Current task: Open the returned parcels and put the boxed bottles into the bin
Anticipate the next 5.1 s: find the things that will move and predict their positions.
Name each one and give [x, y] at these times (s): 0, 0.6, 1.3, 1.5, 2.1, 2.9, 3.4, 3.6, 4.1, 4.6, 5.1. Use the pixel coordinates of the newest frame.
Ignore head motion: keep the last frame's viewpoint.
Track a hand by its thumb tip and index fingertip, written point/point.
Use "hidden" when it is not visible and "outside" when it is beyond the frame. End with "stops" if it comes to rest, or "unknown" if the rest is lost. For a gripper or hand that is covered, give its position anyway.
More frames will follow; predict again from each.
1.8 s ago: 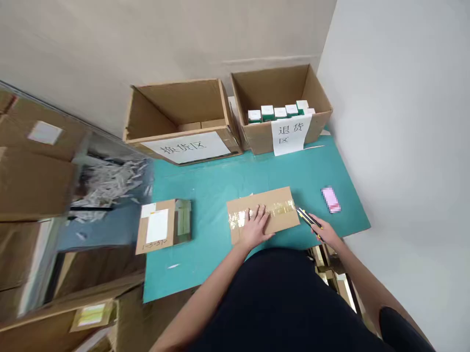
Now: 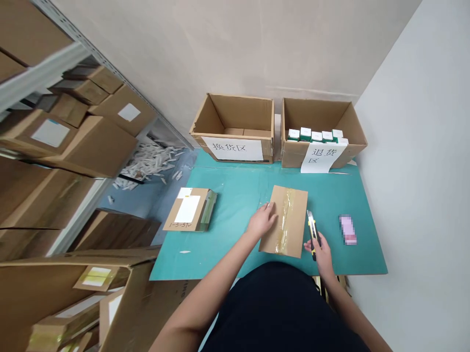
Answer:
yellow and black utility knife: [313, 233] [311, 187] [328, 234] [329, 229] [330, 228] [327, 233] [328, 235] [327, 236] [329, 240] [333, 239] [328, 237]
left hand: [275, 216]/[274, 203] [275, 254]/[282, 231] [270, 222]/[276, 211] [281, 232]/[283, 215] [283, 234]/[281, 213] [281, 238]/[282, 214] stops
right hand: [314, 237]/[314, 230] [311, 190]/[311, 186] [329, 237]/[327, 231] [330, 233]/[328, 227] [332, 230]/[330, 225] [328, 236]/[327, 226] [328, 240]/[327, 229] [329, 241]/[328, 230] [331, 245]/[329, 233] [334, 244]/[334, 233] [329, 240]/[328, 230]

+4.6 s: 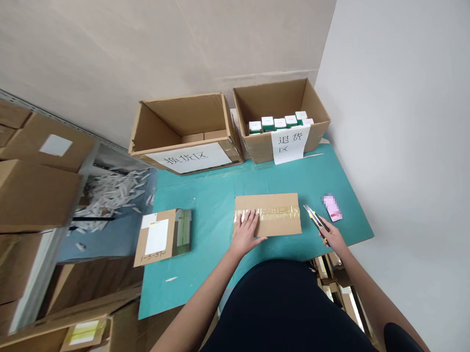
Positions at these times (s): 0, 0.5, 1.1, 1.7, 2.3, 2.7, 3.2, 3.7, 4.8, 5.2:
yellow and black utility knife: [316, 222] [311, 220] [307, 221] [307, 219] [310, 229] [315, 222] [312, 212] [311, 206] [261, 231] [261, 231]
left hand: [265, 236]/[259, 212] [266, 236]/[259, 212] [266, 235]/[259, 212] [266, 232]/[259, 211] [266, 232]/[260, 211] [266, 232]/[260, 212] [266, 232]/[260, 212] [266, 234]/[260, 213] [271, 232]/[268, 217] [270, 228]/[265, 214]
right hand: [318, 227]/[317, 216] [313, 225]/[312, 214] [311, 228]/[312, 218] [311, 226]/[310, 215] [314, 233]/[311, 222] [320, 227]/[320, 217] [310, 220]/[315, 214] [311, 216]/[314, 211] [280, 208]/[272, 196] [279, 198]/[271, 193]

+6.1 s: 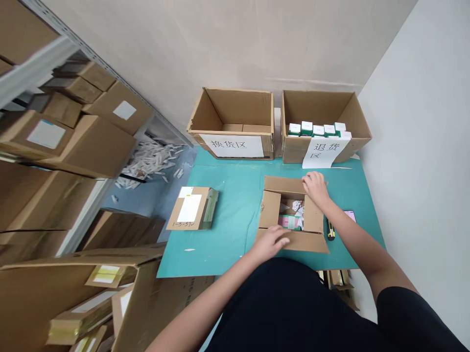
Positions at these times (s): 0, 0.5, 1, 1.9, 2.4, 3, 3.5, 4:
green and white product box: [291, 222] [291, 222] [291, 222] [291, 222] [291, 222] [277, 220] [278, 216] [277, 205]
left hand: [288, 240]/[291, 231] [283, 222]/[287, 214] [277, 225]/[279, 217] [264, 216]/[272, 212] [265, 218]/[271, 208] [263, 221]/[263, 205] [263, 222]/[262, 208] [259, 216]/[261, 206]
right hand: [306, 182]/[301, 181] [299, 225]/[294, 225] [302, 228]/[305, 227] [324, 222]/[321, 224] [297, 220]/[291, 216] [288, 232]/[277, 214] [284, 226]/[279, 210] [291, 216]/[285, 200]

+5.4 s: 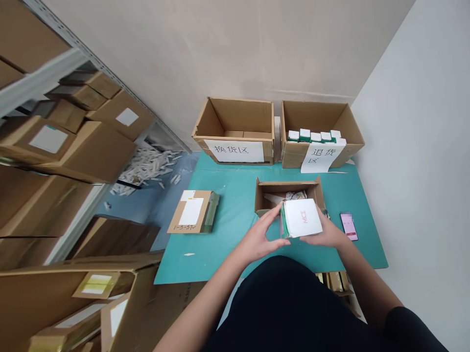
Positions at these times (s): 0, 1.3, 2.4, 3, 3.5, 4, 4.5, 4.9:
green and white product box: [301, 218] [284, 235] [283, 237] [284, 238] [282, 239] [286, 236] stops
left hand: [289, 242]/[283, 204] [284, 247]/[280, 225] [286, 241]/[281, 231] [274, 237]/[276, 233] [276, 235]/[274, 234] [280, 228]/[279, 232] stops
right hand: [299, 239]/[297, 204] [284, 246]/[282, 222] [290, 234]/[284, 233] [285, 240]/[284, 234] [293, 238]/[291, 234] [295, 227]/[295, 230] [286, 240]/[281, 236] [284, 241]/[277, 234]

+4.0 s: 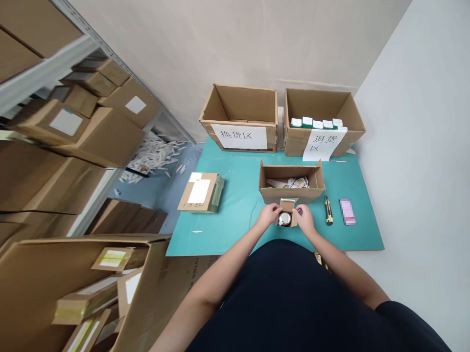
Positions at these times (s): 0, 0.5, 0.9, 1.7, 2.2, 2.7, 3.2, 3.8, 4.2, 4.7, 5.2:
green and white product box: [286, 216] [287, 215] [285, 214] [281, 209] [275, 208] hidden hidden [274, 208] hidden hidden hidden
light blue bottle: [285, 219] [284, 221] [282, 220] [287, 208] [297, 203] [293, 202] [294, 204] [290, 211] [292, 197] stops
left hand: [281, 209]/[280, 212] [283, 208]/[280, 213] [280, 207]/[278, 211] [279, 203]/[277, 206] [269, 203]/[270, 196] [295, 223]/[286, 197] [294, 226]/[286, 202] [275, 223]/[294, 213] [290, 224]/[282, 202] stops
right hand: [295, 208]/[295, 211] [286, 219]/[282, 215] [284, 220]/[278, 214] [292, 213]/[283, 199] [307, 202]/[302, 183] [301, 195]/[298, 174] [303, 196]/[299, 179] [305, 209]/[288, 198] [295, 201]/[294, 183] [295, 198]/[292, 187] [299, 199]/[289, 184]

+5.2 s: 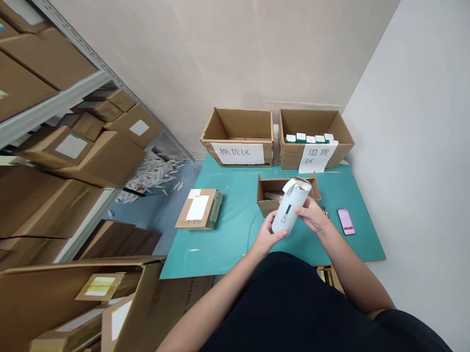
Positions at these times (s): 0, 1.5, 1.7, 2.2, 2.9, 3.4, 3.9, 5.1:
light blue bottle: [290, 207] [283, 219] [279, 221] [288, 226] [282, 230] [282, 220] [279, 220] [277, 223]
left hand: [286, 232]/[284, 213] [262, 227]/[287, 234] [260, 224]/[283, 239] [268, 224]/[269, 226] [269, 221]/[274, 217] [272, 218]/[274, 220] stops
right hand: [294, 210]/[285, 196] [299, 212]/[289, 186] [298, 225]/[291, 186] [293, 231]/[297, 207] [285, 235]/[289, 217] [286, 226]/[290, 210] [280, 226]/[283, 211] [275, 229]/[275, 217]

